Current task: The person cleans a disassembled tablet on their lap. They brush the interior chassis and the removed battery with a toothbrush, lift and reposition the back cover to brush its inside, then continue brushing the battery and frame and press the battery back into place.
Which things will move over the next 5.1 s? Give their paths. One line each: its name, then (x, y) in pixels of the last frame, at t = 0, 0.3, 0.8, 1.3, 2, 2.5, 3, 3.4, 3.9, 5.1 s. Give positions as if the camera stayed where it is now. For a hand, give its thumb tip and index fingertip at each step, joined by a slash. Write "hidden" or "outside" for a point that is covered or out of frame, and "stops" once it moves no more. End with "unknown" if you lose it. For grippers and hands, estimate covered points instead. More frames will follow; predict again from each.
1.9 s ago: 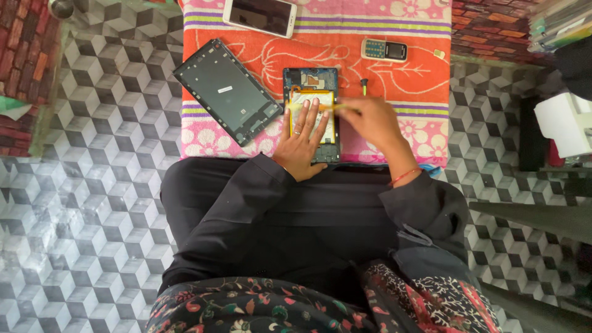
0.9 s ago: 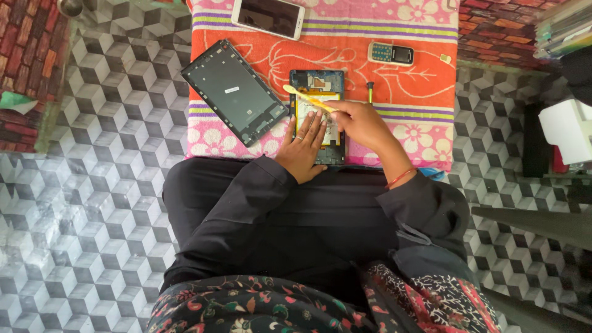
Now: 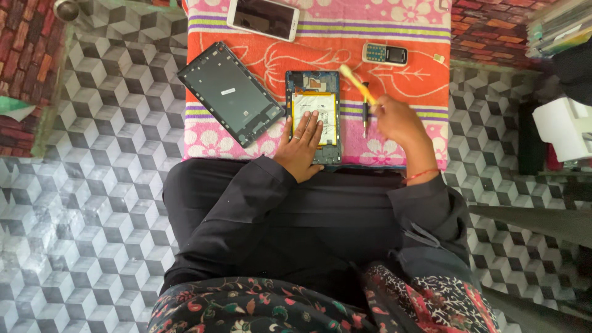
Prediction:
yellow toothbrush: (362, 89) (368, 89) (328, 117) (329, 137) (333, 155) (325, 153) (348, 153) (369, 138) (372, 135) (377, 102)
left hand: (322, 168)/(320, 122) (323, 168)/(320, 123) (302, 112)/(295, 84) (303, 116)/(295, 91) (307, 121)/(297, 93) (306, 126)/(298, 99) (305, 130)/(302, 104) (305, 132)/(303, 105) stops
right hand: (372, 109)/(373, 114) (377, 110)/(381, 112) (344, 125)/(349, 133) (341, 141)/(340, 143) (354, 151)/(351, 154) (346, 154)/(349, 159) (369, 149)/(370, 152) (386, 137)/(387, 133) (388, 133)/(390, 127) (397, 109)/(399, 106)

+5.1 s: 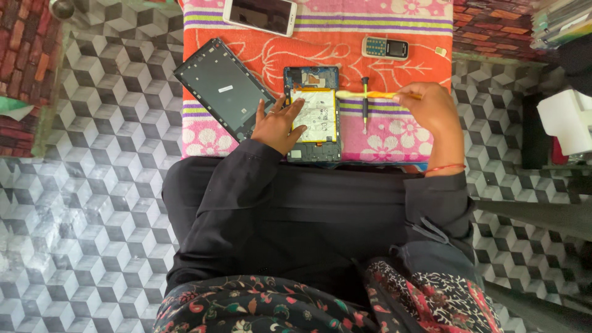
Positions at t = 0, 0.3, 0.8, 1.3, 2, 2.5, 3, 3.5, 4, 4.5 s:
yellow toothbrush: (377, 94) (376, 91) (355, 77) (327, 86) (351, 83) (338, 89) (321, 96) (320, 105) stops
right hand: (398, 100)/(399, 98) (396, 97)/(400, 94) (372, 90)/(372, 89) (340, 100)/(346, 98) (363, 98)/(368, 99) (358, 104)/(362, 107) (339, 110)/(342, 110) (339, 113)/(342, 117) (337, 116)/(342, 119) (338, 117)/(344, 125)

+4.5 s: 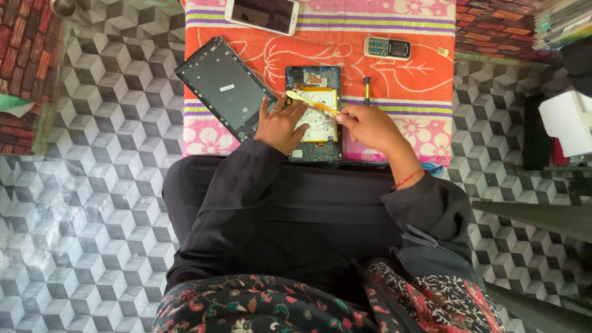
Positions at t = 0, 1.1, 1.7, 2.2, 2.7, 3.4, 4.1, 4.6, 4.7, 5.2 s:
yellow toothbrush: (320, 106) (325, 146) (328, 152) (323, 153) (326, 152) (321, 151) (363, 143) (355, 121) (350, 133) (334, 148)
left hand: (306, 127)/(305, 105) (303, 116)/(298, 104) (303, 115)/(299, 103) (304, 118)/(300, 105) (304, 126)/(300, 106) (305, 129)/(300, 106) (300, 124)/(300, 105) stops
right hand: (339, 116)/(345, 124) (347, 146)/(350, 154) (350, 152)/(353, 159) (342, 155)/(347, 160) (344, 152)/(343, 154) (337, 152)/(333, 152) (376, 138)/(370, 135) (371, 123)/(366, 118) (367, 129)/(361, 124) (357, 144)/(351, 142)

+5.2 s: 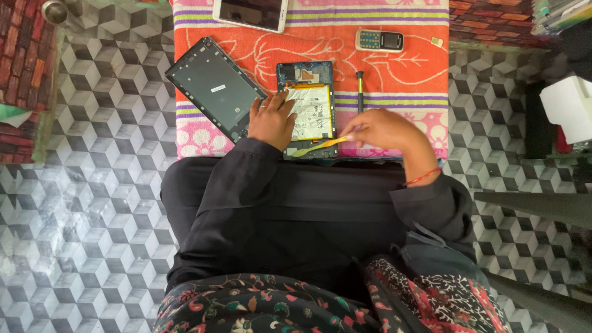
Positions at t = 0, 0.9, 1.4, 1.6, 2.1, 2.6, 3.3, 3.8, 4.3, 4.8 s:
yellow toothbrush: (330, 142) (353, 139) (350, 144) (365, 138) (347, 143) (325, 145) (331, 140) (342, 135) (331, 140) (324, 141)
right hand: (353, 138)/(347, 136) (373, 132)/(366, 130) (372, 138)/(366, 137) (385, 133)/(381, 133) (369, 141)/(375, 146) (349, 144)/(361, 149) (351, 141)/(362, 146) (363, 136)/(372, 141) (351, 140)/(363, 146) (345, 140)/(358, 145)

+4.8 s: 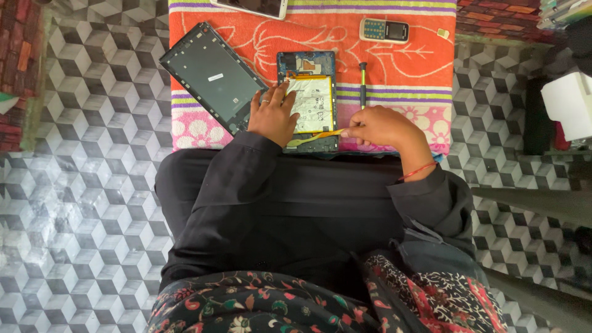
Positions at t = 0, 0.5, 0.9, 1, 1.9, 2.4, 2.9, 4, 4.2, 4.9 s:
yellow toothbrush: (324, 135) (323, 134) (323, 135) (322, 134) (355, 97) (347, 71) (322, 75) (336, 79) (352, 67) (348, 69)
right hand: (345, 135)/(358, 140) (343, 134)/(356, 138) (341, 136)/(355, 138) (339, 136)/(353, 136) (373, 106)/(377, 110) (357, 88)/(364, 94) (339, 88)/(349, 92) (353, 94)/(358, 100) (361, 87)/(368, 93) (361, 87)/(369, 93)

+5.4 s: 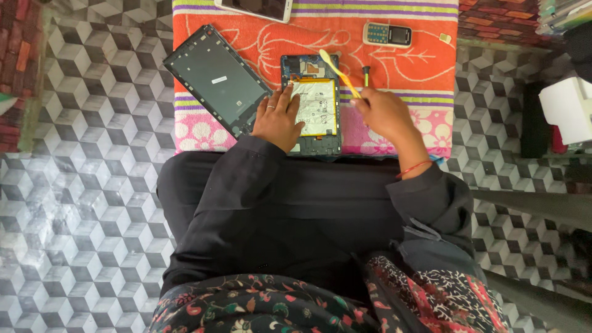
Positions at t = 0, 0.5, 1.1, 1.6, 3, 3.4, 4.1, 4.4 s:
yellow toothbrush: (343, 77) (345, 67) (370, 72) (350, 73) (326, 82) (343, 76) (340, 77) (343, 73)
right hand: (352, 100)/(363, 104) (358, 94)/(363, 100) (374, 95)/(379, 101) (363, 97)/(367, 102) (341, 97)/(347, 102) (355, 94)/(360, 97) (350, 99)/(357, 104) (353, 92)/(360, 96)

